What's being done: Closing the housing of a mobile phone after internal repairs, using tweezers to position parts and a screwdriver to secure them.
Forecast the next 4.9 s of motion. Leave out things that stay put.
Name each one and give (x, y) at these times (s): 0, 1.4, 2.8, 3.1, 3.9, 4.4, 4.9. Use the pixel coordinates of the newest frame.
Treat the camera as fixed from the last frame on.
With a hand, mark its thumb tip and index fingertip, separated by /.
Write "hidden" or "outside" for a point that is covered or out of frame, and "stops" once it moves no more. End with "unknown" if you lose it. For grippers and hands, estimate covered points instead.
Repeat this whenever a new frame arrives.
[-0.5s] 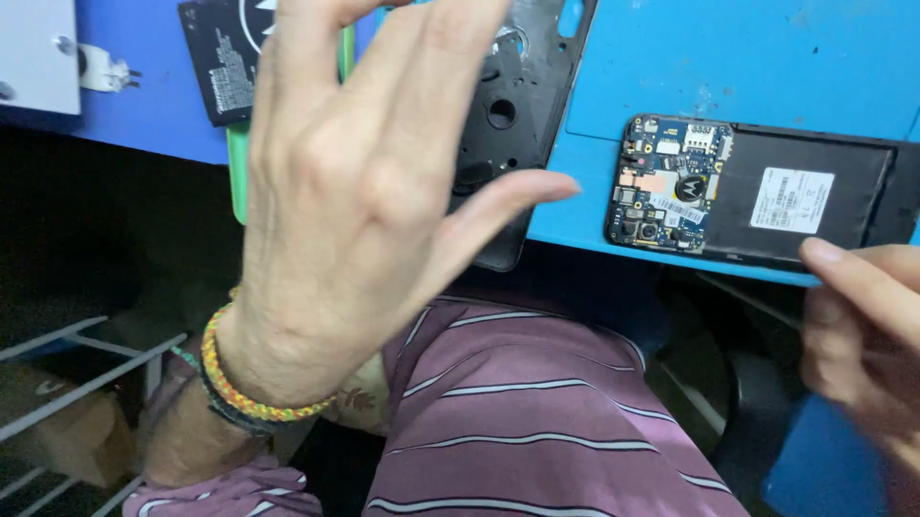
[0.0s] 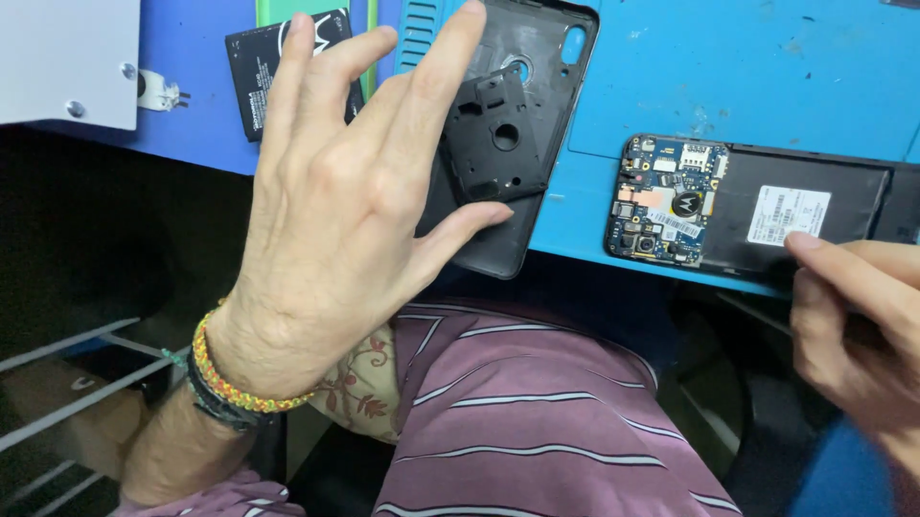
black plastic motherboard cover: (493, 135) (695, 205) hidden hidden (709, 202) (559, 174) (480, 122)
left hand: (504, 208)/(469, 10) (634, 274)/(810, 72) (659, 247)/(690, 168) (650, 249)/(694, 160) (657, 248)/(733, 137) (564, 179)/(569, 106) (549, 134)/(527, 70)
right hand: (812, 268)/(804, 237) (801, 262)/(793, 244) (781, 264)/(770, 234) (779, 265)/(765, 231) (786, 262)/(768, 227) (790, 273)/(779, 237) (838, 225)/(834, 184)

